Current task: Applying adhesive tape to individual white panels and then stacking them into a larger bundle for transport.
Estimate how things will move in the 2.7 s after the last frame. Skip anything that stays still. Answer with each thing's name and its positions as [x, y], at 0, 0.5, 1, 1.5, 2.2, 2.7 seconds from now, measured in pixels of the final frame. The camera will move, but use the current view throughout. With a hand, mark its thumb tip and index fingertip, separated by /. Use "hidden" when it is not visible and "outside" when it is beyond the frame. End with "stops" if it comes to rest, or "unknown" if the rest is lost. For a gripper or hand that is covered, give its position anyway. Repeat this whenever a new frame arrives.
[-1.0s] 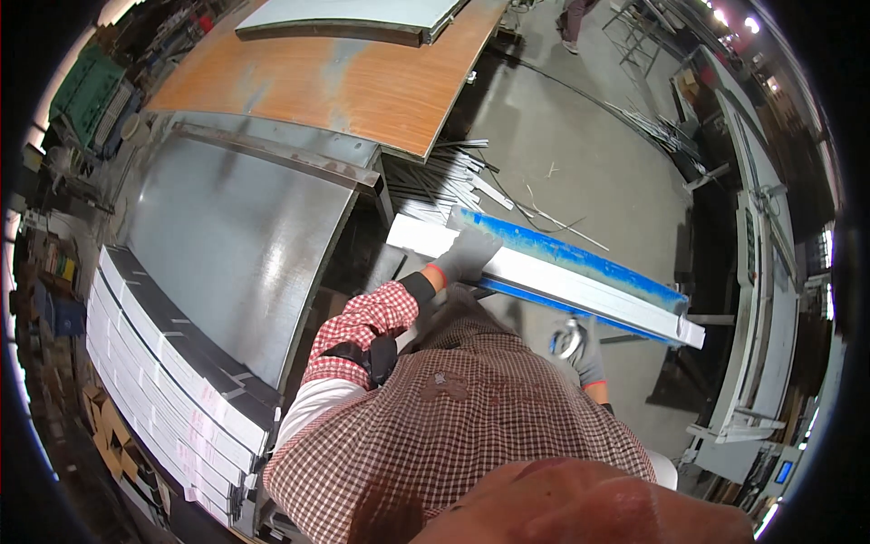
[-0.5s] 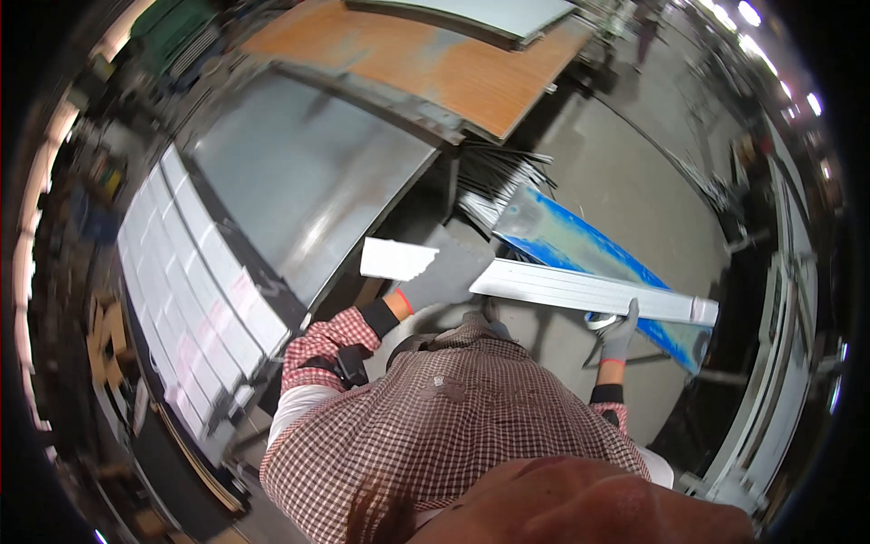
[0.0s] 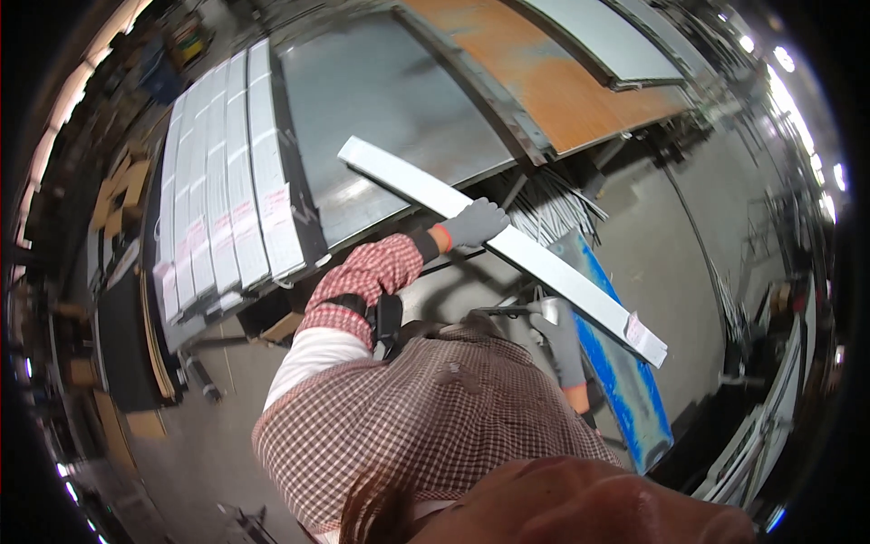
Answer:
single bundle of white strips: [506, 242] [463, 179] [376, 71] stops
roll of clear tape: [546, 310] [463, 301] [389, 291] hidden hidden hidden
large stack of white panel bundles: [228, 177] [228, 177] [228, 177] [228, 177] [242, 196] [278, 245]
left hand: [490, 237]/[497, 225] [473, 226]/[472, 194] [344, 354]/[335, 346] [200, 348]/[209, 340] [201, 322]/[204, 306] [232, 374]/[238, 364]
right hand: [542, 310]/[550, 302] [570, 296]/[590, 274] [391, 297]/[378, 293] [363, 326]/[362, 323] [343, 225]/[340, 213] [397, 311]/[388, 289]

